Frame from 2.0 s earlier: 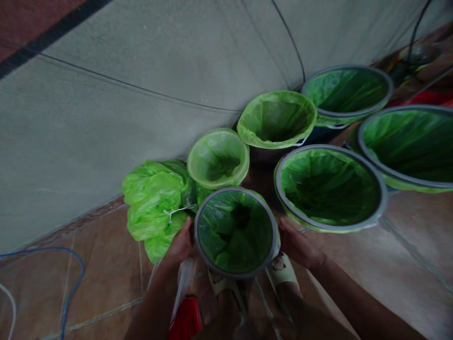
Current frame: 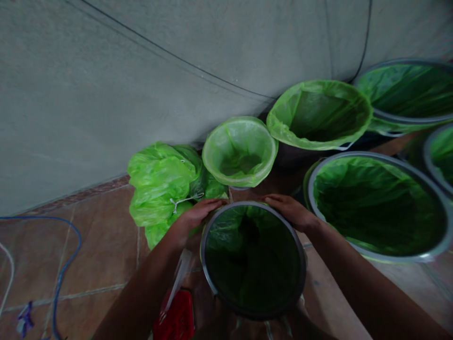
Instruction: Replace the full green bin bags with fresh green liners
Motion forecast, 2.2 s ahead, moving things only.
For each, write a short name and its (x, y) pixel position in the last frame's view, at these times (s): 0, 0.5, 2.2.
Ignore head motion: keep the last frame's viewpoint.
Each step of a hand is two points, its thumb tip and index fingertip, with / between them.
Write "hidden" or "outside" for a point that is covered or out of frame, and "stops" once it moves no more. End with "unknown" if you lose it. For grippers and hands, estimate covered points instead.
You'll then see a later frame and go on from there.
small round bin with grey rim and green liner: (253, 260) (254, 257) (255, 249)
right hand: (263, 201)/(260, 202) (290, 219)/(286, 217) unknown

